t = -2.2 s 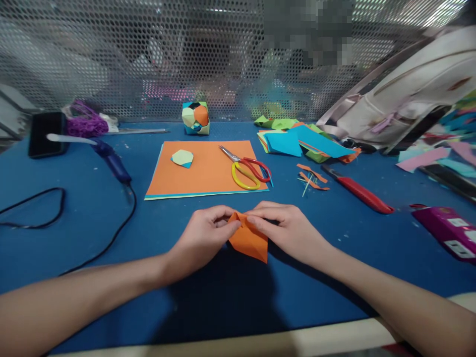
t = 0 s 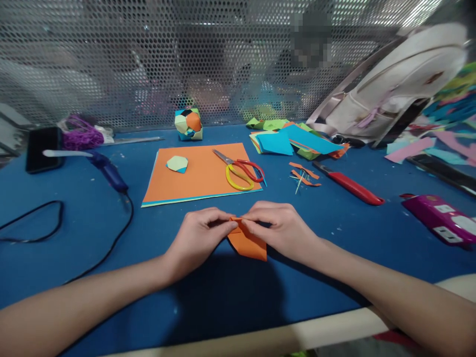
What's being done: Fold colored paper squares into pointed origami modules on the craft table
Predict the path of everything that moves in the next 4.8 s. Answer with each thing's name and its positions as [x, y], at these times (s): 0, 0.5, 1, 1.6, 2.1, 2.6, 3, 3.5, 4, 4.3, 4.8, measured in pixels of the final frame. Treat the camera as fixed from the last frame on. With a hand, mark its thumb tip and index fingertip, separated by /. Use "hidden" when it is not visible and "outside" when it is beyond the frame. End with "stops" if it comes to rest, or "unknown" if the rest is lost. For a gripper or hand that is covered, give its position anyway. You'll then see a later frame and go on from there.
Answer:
small folded orange origami paper: [248, 238] [248, 239] [248, 239] [246, 240] [244, 234] [246, 235] [245, 226] [246, 228] stops
left hand: [236, 222]/[238, 225] [235, 221]/[239, 225] [234, 220]/[239, 220] [236, 221]/[237, 227] [231, 216]/[234, 220] [234, 221]/[235, 225] [231, 218]/[228, 224] [232, 220]/[230, 227] [231, 219]/[229, 226] [232, 219]/[229, 226] [241, 230]/[233, 232]
right hand: [244, 220]/[239, 228] [243, 221]/[237, 228] [245, 221]/[239, 228] [242, 221]/[236, 226] [239, 225]/[235, 221] [241, 221]/[240, 222] [241, 221]/[235, 216] [242, 218]/[233, 221] [245, 218]/[232, 214] [245, 219]/[233, 211] [250, 222]/[234, 215]

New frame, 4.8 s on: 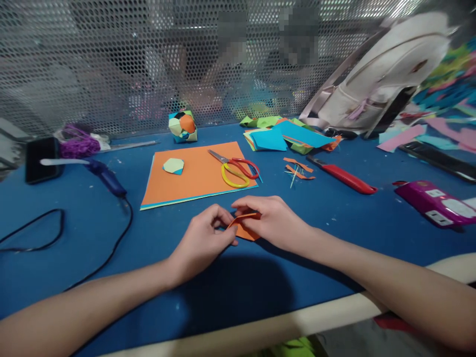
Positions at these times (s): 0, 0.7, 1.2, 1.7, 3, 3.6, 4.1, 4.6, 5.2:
small folded orange origami paper: [244, 225] [239, 220] [232, 212] [233, 210] [227, 212] [233, 224] [233, 230] [234, 230] [233, 221]
left hand: [237, 226]/[230, 228] [241, 223]/[236, 213] [240, 221]/[232, 211] [228, 208]/[236, 215] [232, 211]/[233, 215] [234, 213]/[241, 219] [233, 214]/[238, 224] [230, 209]/[234, 221] [230, 212]/[234, 217]
right hand: [246, 218]/[230, 212] [245, 214]/[234, 191] [239, 214]/[231, 197] [240, 213]/[233, 194] [238, 208]/[238, 215] [237, 208]/[232, 210] [241, 213]/[226, 217] [241, 212]/[224, 215] [239, 205]/[231, 204]

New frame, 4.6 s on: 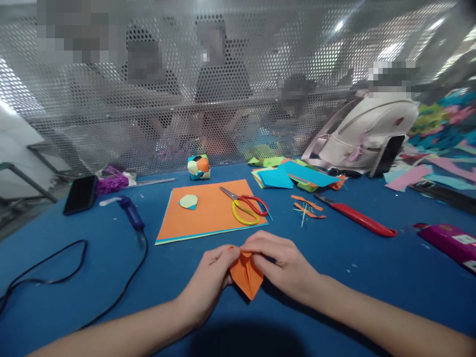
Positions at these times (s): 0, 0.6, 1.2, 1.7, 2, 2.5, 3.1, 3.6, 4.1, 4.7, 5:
small folded orange origami paper: [248, 272] [246, 261] stops
left hand: [244, 249]/[247, 261] [243, 252]/[248, 257] [244, 248]/[246, 245] [239, 247]/[248, 247] [239, 248]/[247, 243] [237, 245]/[240, 252] [239, 246]/[246, 239] [241, 248]/[246, 240] [242, 247]/[248, 245] [242, 248]/[248, 245] [242, 247]/[246, 241]
right hand: [254, 252]/[238, 254] [252, 244]/[244, 243] [253, 250]/[247, 250] [251, 251]/[248, 252] [251, 246]/[248, 252] [251, 247]/[246, 251] [252, 246]/[249, 250] [253, 246]/[250, 251] [252, 247]/[249, 255] stops

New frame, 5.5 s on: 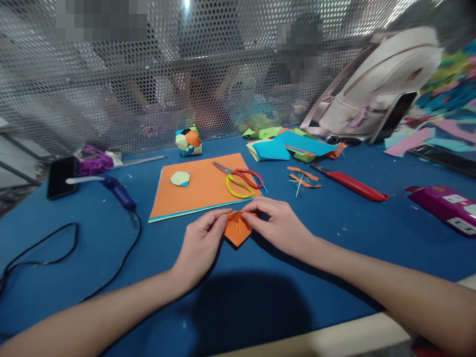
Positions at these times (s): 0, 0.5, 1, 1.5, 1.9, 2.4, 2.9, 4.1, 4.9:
small folded orange origami paper: [237, 228] [241, 232] [239, 231] [239, 232] [238, 231] [237, 234] [238, 236] [237, 239] [236, 239]
left hand: [229, 216]/[234, 213] [235, 221]/[241, 222] [236, 220]/[242, 221] [237, 220]/[242, 218] [235, 220]/[241, 220] [237, 221]/[243, 222] [238, 223]/[244, 224] [241, 226]/[240, 229] [239, 225]/[242, 225]
right hand: [246, 214]/[241, 219] [244, 220]/[240, 222] [242, 223]/[238, 222] [246, 217]/[242, 226] [245, 217]/[239, 228] [243, 220]/[238, 228] [242, 221]/[237, 228] [241, 224]/[237, 232] [238, 225]/[232, 230]

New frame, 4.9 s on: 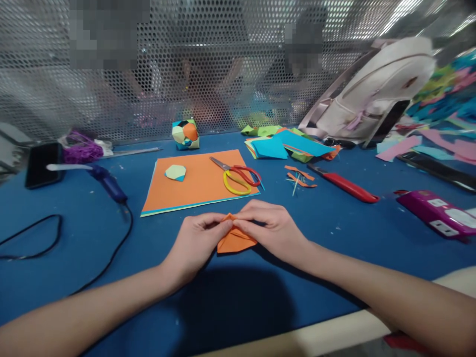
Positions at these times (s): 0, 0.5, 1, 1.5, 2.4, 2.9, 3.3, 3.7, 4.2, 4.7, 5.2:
left hand: [237, 221]/[240, 222] [239, 224]/[243, 226] [240, 226]/[243, 230] [234, 218]/[235, 220] [230, 217]/[240, 222] [231, 218]/[239, 218] [234, 220]/[237, 217] [234, 221]/[237, 219] [234, 220]/[238, 223] [233, 220]/[238, 222] [234, 224]/[234, 230]
right hand: [236, 221]/[230, 226] [238, 219]/[234, 227] [237, 216]/[234, 227] [238, 219]/[235, 226] [244, 218]/[241, 225] [246, 221]/[242, 227] [246, 223]/[241, 229] [244, 223]/[238, 228] [242, 221]/[237, 225] stops

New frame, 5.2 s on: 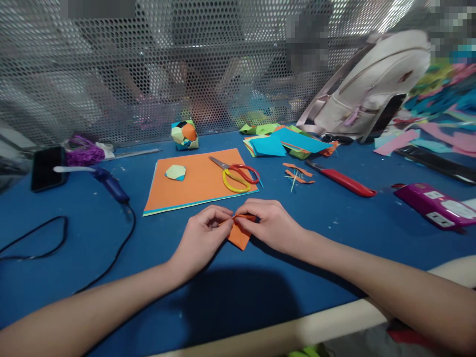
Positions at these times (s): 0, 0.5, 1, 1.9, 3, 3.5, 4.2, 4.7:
left hand: [233, 220]/[233, 227] [234, 218]/[233, 219] [232, 216]/[234, 222] [232, 216]/[228, 225] [238, 226]/[226, 230] [240, 226]/[225, 232] [237, 223]/[224, 229] [232, 220]/[222, 226]
right hand: [239, 218]/[235, 223] [242, 217]/[235, 221] [239, 214]/[237, 220] [240, 211]/[234, 218] [238, 220]/[233, 225] [235, 218]/[229, 223] [236, 216]/[231, 219] [240, 219]/[245, 230]

